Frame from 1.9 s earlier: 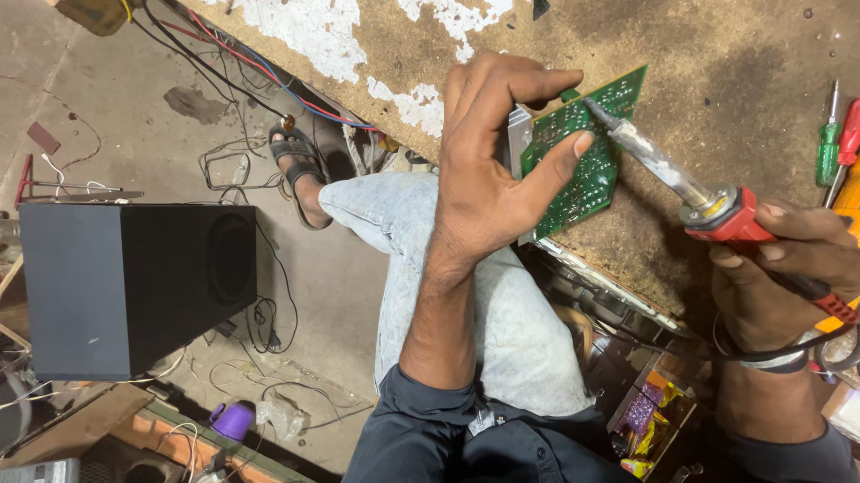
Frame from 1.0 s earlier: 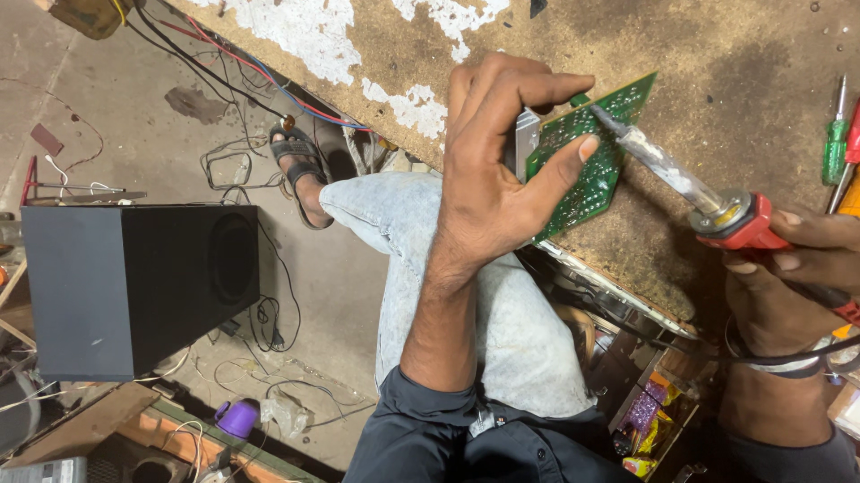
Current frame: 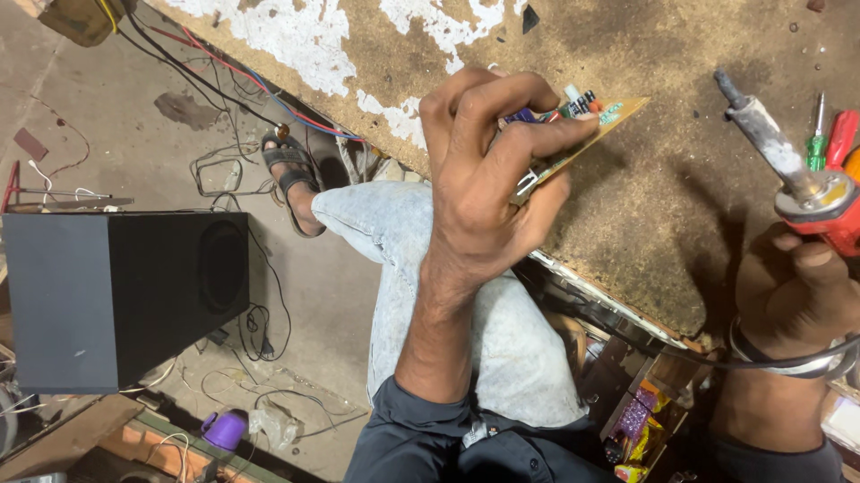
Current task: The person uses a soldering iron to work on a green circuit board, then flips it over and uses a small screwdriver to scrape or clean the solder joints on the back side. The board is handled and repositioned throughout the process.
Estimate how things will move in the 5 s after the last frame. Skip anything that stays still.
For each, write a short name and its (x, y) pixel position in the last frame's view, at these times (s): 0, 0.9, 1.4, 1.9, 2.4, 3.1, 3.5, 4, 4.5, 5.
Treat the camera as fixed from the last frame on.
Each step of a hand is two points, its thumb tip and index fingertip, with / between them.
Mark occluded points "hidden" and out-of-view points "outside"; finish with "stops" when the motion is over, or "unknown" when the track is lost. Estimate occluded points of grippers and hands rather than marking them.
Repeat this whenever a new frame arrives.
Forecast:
green circuit board with metal heatsink: (571, 145) (556, 135) (570, 131) (570, 129) (564, 126) (418, 221) (389, 208) (453, 160) (548, 141) (585, 173)
red-handled soldering iron: (814, 204) (732, 235) (716, 249) (716, 252) (700, 252) (628, 285) outside outside outside outside
left hand: (556, 164)/(574, 129) (559, 151)/(547, 106) (557, 161)/(565, 112) (554, 159)/(560, 115) (545, 157)/(555, 113) (395, 255)/(357, 215) (360, 265)/(312, 201) (428, 181)/(392, 127) (518, 172)/(513, 93) (588, 204)/(580, 27)
right hand: (815, 249)/(820, 227) (738, 277)/(787, 274) (719, 276)/(766, 293) (722, 261)/(737, 261) (711, 262)/(735, 272) (639, 323)/(658, 314) outside outside outside (584, 203)/(582, 152)

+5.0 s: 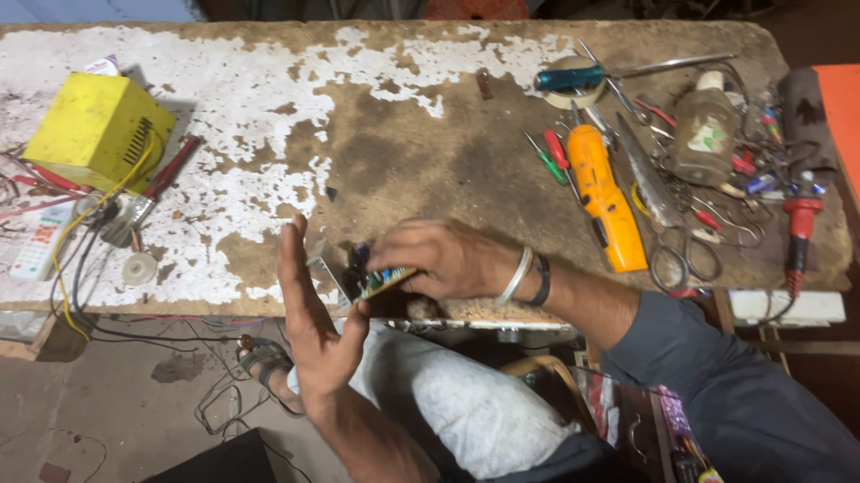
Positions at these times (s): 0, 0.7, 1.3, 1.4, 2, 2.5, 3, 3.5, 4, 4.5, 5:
green circuit board with metal heatsink: (365, 279) (349, 246) (368, 216) (367, 216) (370, 217) (370, 218) (369, 225) stops
left hand: (369, 297)/(289, 229) (315, 270)/(304, 243) (323, 249)/(322, 237) (319, 251)/(319, 237) (321, 251)/(319, 232) (319, 249)/(319, 231) (334, 247)/(320, 229) (345, 250)/(325, 229) (379, 262)/(313, 221) (379, 258)/(313, 220) (363, 243)/(313, 223)
right hand: (392, 291)/(368, 265) (388, 234)/(385, 182) (397, 210)/(388, 180) (398, 211)/(389, 182) (397, 209)/(391, 189) (399, 213)/(390, 190) (402, 204)/(396, 185) (391, 226)/(393, 192) (385, 250)/(399, 176) (391, 242)/(401, 177) (396, 246)/(397, 178)

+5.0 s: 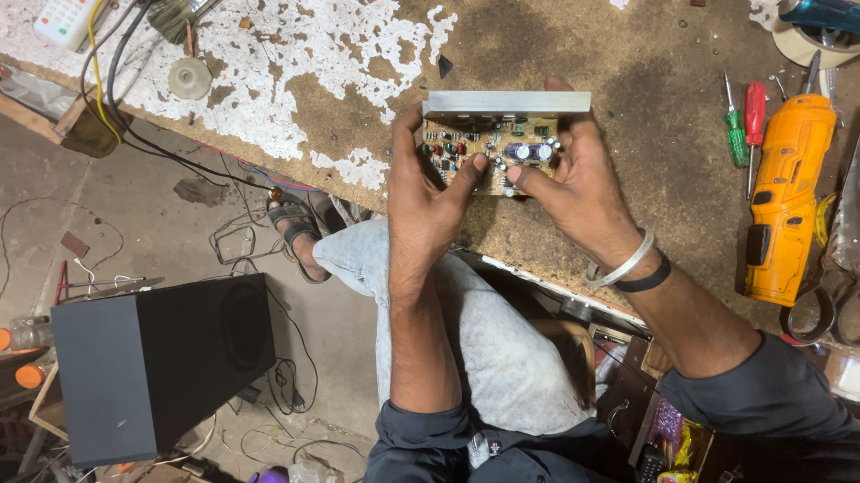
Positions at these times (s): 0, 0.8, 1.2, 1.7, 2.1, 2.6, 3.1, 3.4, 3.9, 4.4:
green circuit board with metal heatsink: (497, 142) (520, 155) (519, 155) (515, 156) (515, 156) (513, 152) (513, 144) stops
left hand: (483, 156)/(431, 104) (474, 171)/(457, 133) (477, 171)/(454, 132) (485, 169)/(456, 130) (472, 167)/(466, 133) (462, 164)/(463, 129) (477, 190)/(438, 101) (487, 188)/(438, 102) (489, 178)/(438, 105) (492, 186)/(438, 103)
right hand: (513, 172)/(552, 84) (514, 157)/(566, 97) (512, 160)/(563, 95) (511, 160)/(557, 96) (518, 157)/(560, 97) (511, 161)/(561, 91) (498, 193)/(596, 71) (490, 197)/(606, 73) (491, 195)/(602, 67) (517, 164)/(579, 73)

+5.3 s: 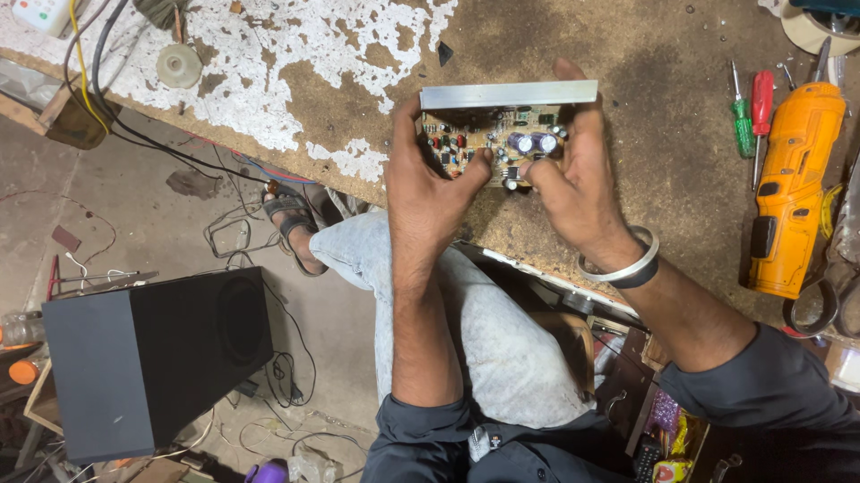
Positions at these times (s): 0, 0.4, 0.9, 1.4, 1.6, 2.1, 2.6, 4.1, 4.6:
green circuit board with metal heatsink: (500, 136) (490, 122) (487, 106) (503, 93) (495, 87) (491, 133) (499, 119) (497, 151) (485, 133)
small green screwdriver: (742, 113) (742, 113) (742, 113) (742, 113) (742, 113) (742, 113) (742, 113) (742, 113) (751, 89)
left hand: (485, 154)/(433, 97) (467, 139)/(414, 83) (456, 135)/(397, 83) (531, 167)/(518, 131) (526, 155)/(514, 123) (444, 125)/(461, 112) (458, 132)/(465, 111) (483, 127)/(459, 128) (421, 118)/(419, 128)
right hand: (537, 164)/(569, 67) (549, 163)/(540, 79) (547, 145)/(555, 63) (555, 140)/(580, 47) (566, 131)/(567, 53) (532, 139)/(530, 98) (540, 134)/(553, 96) (521, 153)/(532, 108) (743, 111)/(756, 85)

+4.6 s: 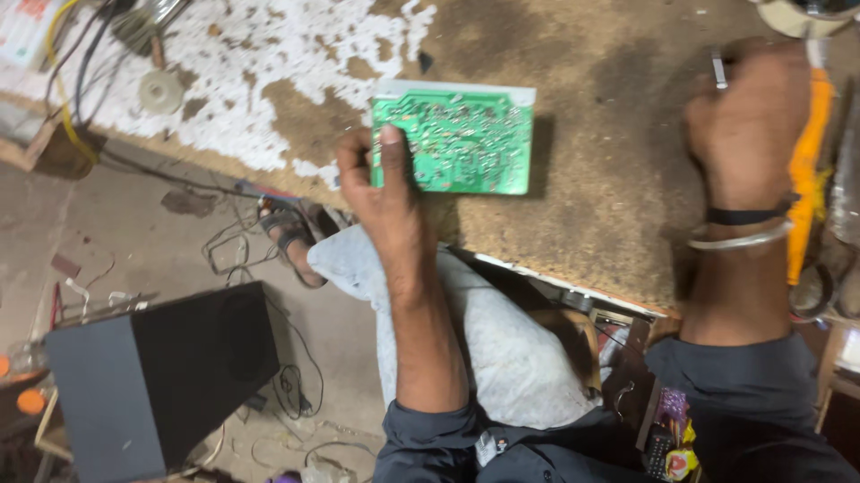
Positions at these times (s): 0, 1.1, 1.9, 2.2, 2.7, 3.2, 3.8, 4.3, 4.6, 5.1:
green circuit board with metal heatsink: (454, 140) (479, 163) (482, 161) (478, 160) (479, 160) (480, 158) (452, 134) stops
small green screwdriver: (720, 72) (525, 188) (523, 184) (520, 184) (518, 186) (535, 155) (446, 175) (435, 169) stops
left hand: (388, 131)/(389, 140) (423, 141)/(442, 120) (425, 139)/(443, 119) (424, 139)/(442, 119) (421, 138)/(440, 119) (417, 139)/(438, 120) (360, 133)/(389, 109) (363, 131)/(392, 111) (370, 133)/(399, 107) (371, 131)/(399, 112)
right hand: (714, 95)/(725, 68) (507, 173)/(494, 157) (500, 157)/(488, 146) (500, 157)/(487, 149) (498, 161)/(485, 151) (520, 150)/(532, 132) (474, 186)/(462, 170) (467, 184)/(453, 169) stops

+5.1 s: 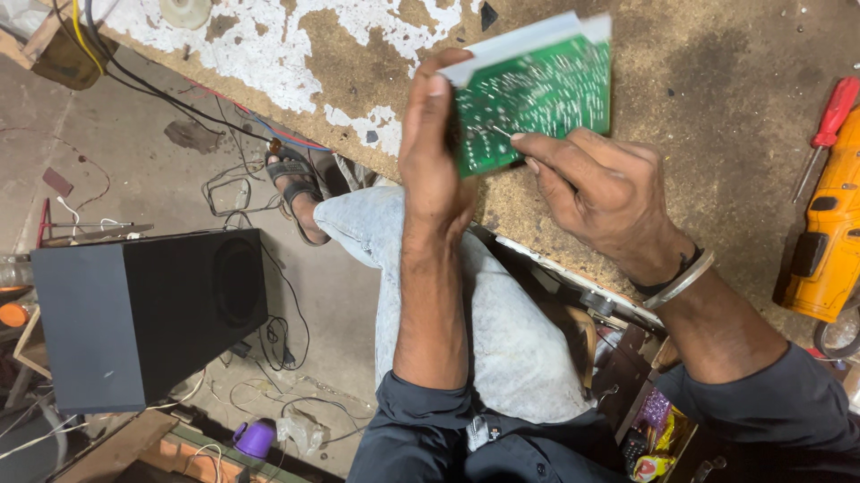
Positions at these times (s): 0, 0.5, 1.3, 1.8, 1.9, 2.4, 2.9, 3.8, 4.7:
green circuit board with metal heatsink: (531, 97) (525, 91) (538, 100) (527, 88) (536, 94) (546, 101) (539, 112) (545, 128) (535, 93)
small green screwdriver: (508, 136) (509, 135) (509, 135) (502, 135) (501, 134) (506, 134) (502, 150) (505, 155) (502, 131)
left hand: (440, 82)/(471, 66) (436, 84)/(468, 63) (445, 86)/(475, 67) (423, 82)/(459, 62) (437, 83)/(471, 67) (447, 83)/(481, 68) (438, 80)/(492, 67) (469, 81)/(514, 76) (455, 81)/(484, 64)
right hand: (535, 159)/(521, 137) (541, 158)/(522, 135) (537, 159)/(522, 136) (537, 160)/(515, 133) (532, 158)/(514, 133) (538, 158)/(519, 133) (522, 169)/(515, 154) (538, 171)/(519, 161) (532, 157)/(512, 132)

